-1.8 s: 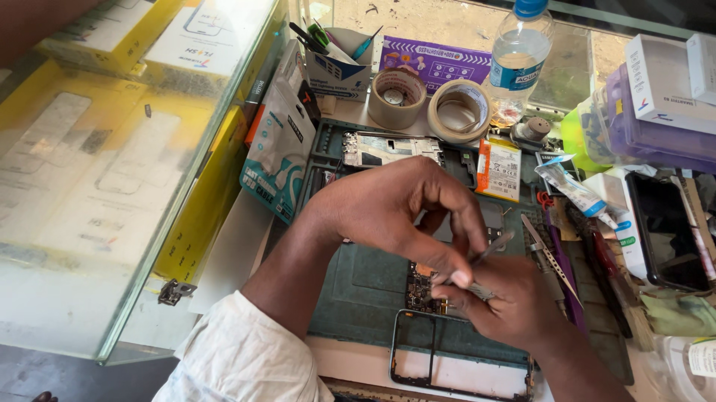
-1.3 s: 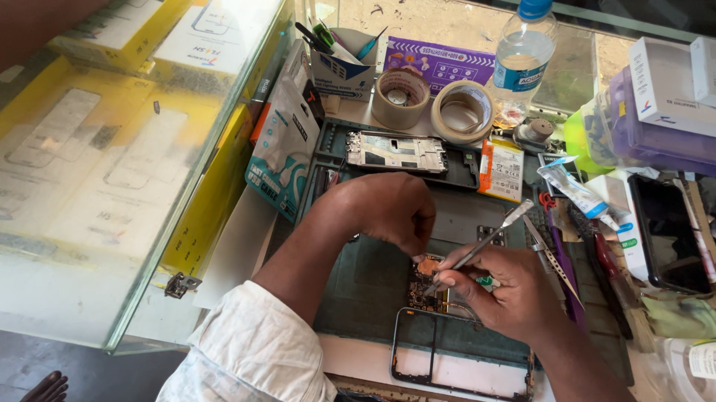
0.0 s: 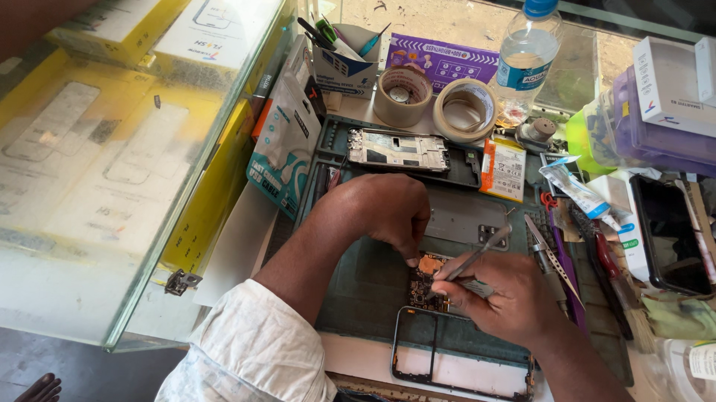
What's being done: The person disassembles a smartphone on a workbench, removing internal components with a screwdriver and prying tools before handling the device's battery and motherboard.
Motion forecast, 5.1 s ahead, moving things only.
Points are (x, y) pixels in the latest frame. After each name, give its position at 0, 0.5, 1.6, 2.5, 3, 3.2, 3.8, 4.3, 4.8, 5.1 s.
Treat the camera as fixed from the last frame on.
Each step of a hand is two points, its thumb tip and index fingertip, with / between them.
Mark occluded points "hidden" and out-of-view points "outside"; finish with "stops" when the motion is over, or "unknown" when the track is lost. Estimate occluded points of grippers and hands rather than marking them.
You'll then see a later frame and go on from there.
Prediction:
metal pry spudger: (473, 257) (466, 283) (464, 278) (477, 254) (477, 253) (476, 255) (480, 255) (490, 251) (541, 216) (555, 212)
left hand: (408, 267)/(407, 245) (415, 261)/(414, 242) (464, 287)/(475, 273) (421, 243)/(426, 238) (418, 245)/(422, 239) (418, 247)/(420, 240) (417, 248)/(421, 242) (418, 268)/(424, 253) (433, 268)/(446, 253) (444, 255)/(456, 246)
right hand: (438, 290)/(444, 277) (432, 302)/(442, 290) (435, 299)/(436, 280) (439, 288)/(440, 279) (438, 286)/(444, 278) (438, 288)/(442, 280) (438, 288)/(441, 278) (445, 285)/(450, 274) (491, 239)/(493, 235) (498, 233)/(500, 228)

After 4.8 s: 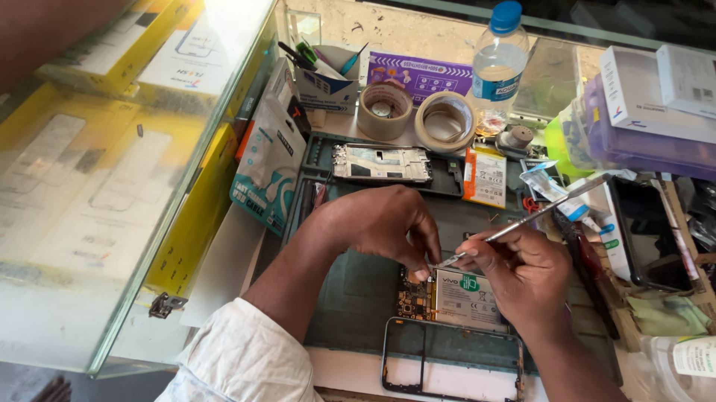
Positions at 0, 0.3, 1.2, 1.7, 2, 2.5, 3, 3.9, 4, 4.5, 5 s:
metal pry spudger: (520, 221) (533, 217) (561, 238) (559, 247) (556, 245) (553, 251) (564, 255) (566, 256) (566, 255) (570, 249) (565, 244)
left hand: (418, 277)/(431, 261) (428, 264)/(440, 254) (428, 249)/(442, 250) (431, 249)/(443, 250) (432, 249)/(443, 250) (430, 248)/(440, 250) (435, 248)/(443, 248) (433, 249)/(443, 248) (436, 253)/(445, 251) (442, 259)/(449, 254) (443, 258)/(452, 254)
right hand: (474, 246)/(475, 242) (480, 240)/(482, 234) (494, 243)/(494, 232) (490, 246)/(488, 235) (488, 246)/(488, 236) (482, 251)/(485, 240) (489, 252)/(493, 240) (487, 251)/(492, 238) (487, 251)/(491, 238) (492, 250)/(495, 240) (487, 251)/(490, 240)

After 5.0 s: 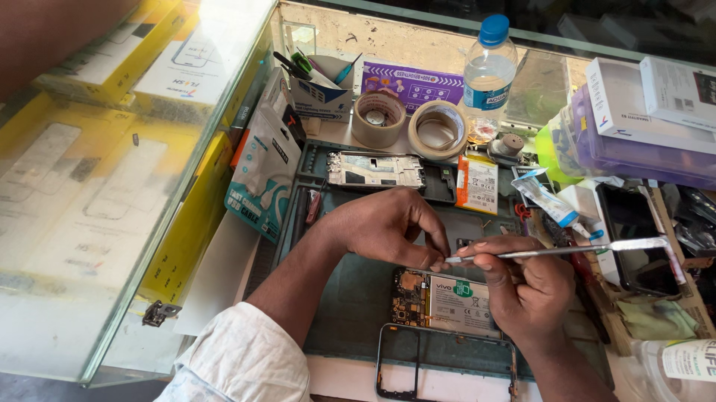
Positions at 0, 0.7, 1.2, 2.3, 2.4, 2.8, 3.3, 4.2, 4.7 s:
metal pry spudger: (555, 251) (550, 250) (473, 274) (456, 282) (454, 283) (450, 282) (444, 280) (441, 281) (438, 278)
left hand: (436, 265)/(446, 262) (434, 252)/(445, 255) (402, 251)/(396, 236) (404, 250)/(398, 236) (403, 249)/(398, 235) (433, 243)/(431, 237) (442, 295)/(441, 277) (437, 297)/(438, 277) (431, 289)/(446, 280)
right hand: (479, 258)/(483, 247) (479, 258)/(482, 248) (426, 302)/(430, 292) (415, 308)/(421, 301) (415, 308)/(422, 302) (410, 312)/(421, 303) (411, 316)/(420, 292) (415, 311)/(421, 297) (415, 308)/(415, 292)

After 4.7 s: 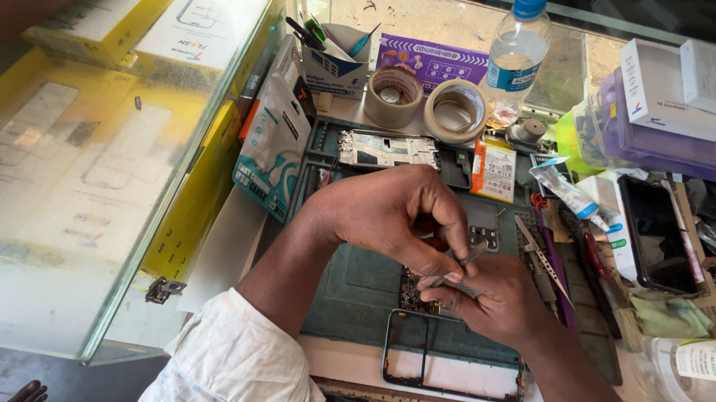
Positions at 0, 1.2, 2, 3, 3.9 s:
metal pry spudger: (454, 268) (465, 268) (466, 269) (468, 269) (604, 199)
left hand: (450, 280)/(466, 272) (463, 290)/(462, 272) (468, 298)/(453, 279) (473, 292)/(461, 280) (421, 256)/(411, 234)
right hand: (427, 297)/(427, 280) (422, 304)/(424, 282) (430, 301)/(431, 291) (429, 300)/(427, 289) (531, 233)/(534, 219)

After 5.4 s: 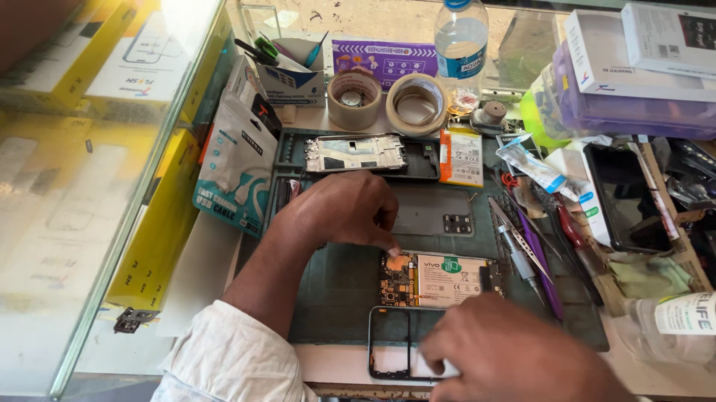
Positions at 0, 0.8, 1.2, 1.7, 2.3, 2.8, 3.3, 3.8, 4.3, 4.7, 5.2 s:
motherboard cover with black sheet: hidden (322, 229) (301, 211) (316, 219) (404, 255) (400, 275) stops
left hand: (390, 249)/(377, 231) (315, 223)/(316, 195) (288, 208)/(278, 185) (306, 213)/(299, 186) (397, 234)/(393, 227) (400, 255)/(396, 244) (383, 276)/(384, 241) (380, 277)/(379, 248) (384, 284)/(383, 246) (381, 293)/(385, 241) (380, 286)/(384, 242)
right hand: (446, 399)/(460, 371) (443, 385)/(444, 354) (452, 314)/(443, 290) (475, 222)/(465, 203) (422, 264)/(417, 226) (416, 276)/(406, 250) (413, 287)/(410, 256) (416, 284)/(413, 262) (406, 295)/(407, 262) (405, 299)/(406, 265) (401, 291)/(408, 263)

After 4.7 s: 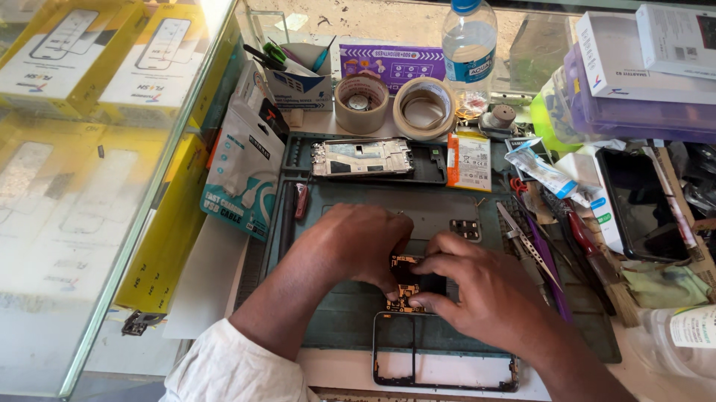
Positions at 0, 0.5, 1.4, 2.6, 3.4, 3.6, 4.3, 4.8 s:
hollow phone midframe: (444, 351) (444, 351) (444, 351) (439, 359) (436, 300) (443, 297) (447, 296) (446, 305)
left hand: (390, 300)/(394, 246) (389, 292)/(392, 247) (393, 289)/(387, 250) (390, 294)/(383, 250) (387, 292)/(381, 254) (374, 269)/(383, 251) (372, 247)/(381, 241) (383, 231)/(389, 218)
right hand: (414, 306)/(415, 271) (410, 298)/(417, 269) (408, 293)/(422, 280) outside/(466, 383) (442, 280)/(443, 263) (443, 275)/(446, 260) (445, 357)/(428, 258) (447, 343)/(417, 259)

